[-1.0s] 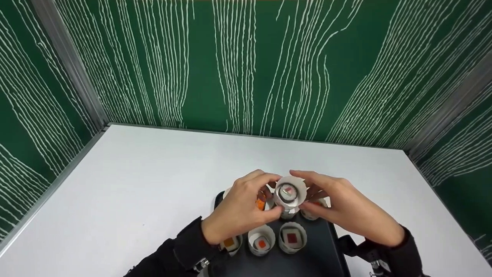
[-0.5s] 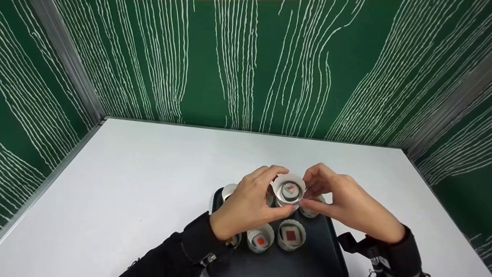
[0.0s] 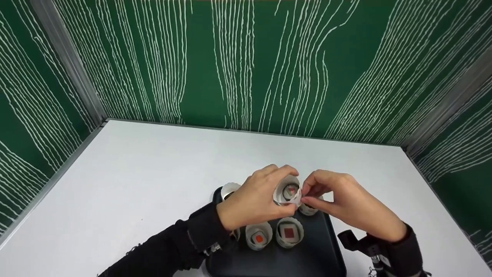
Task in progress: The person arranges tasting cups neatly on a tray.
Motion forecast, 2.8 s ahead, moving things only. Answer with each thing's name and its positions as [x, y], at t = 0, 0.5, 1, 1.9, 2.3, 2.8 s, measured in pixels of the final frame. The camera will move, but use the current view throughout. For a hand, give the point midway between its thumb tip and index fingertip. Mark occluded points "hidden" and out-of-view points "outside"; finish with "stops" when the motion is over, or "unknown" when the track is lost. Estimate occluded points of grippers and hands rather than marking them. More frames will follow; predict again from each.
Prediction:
white paper tasting cup with sushi roll: [288, 192] [310, 202] [329, 219] [328, 238] stops
left hand: [305, 189] [321, 204] [341, 221] [333, 239] [334, 239] [340, 231]
right hand: [312, 198] [348, 189] [364, 186] [361, 186] stops

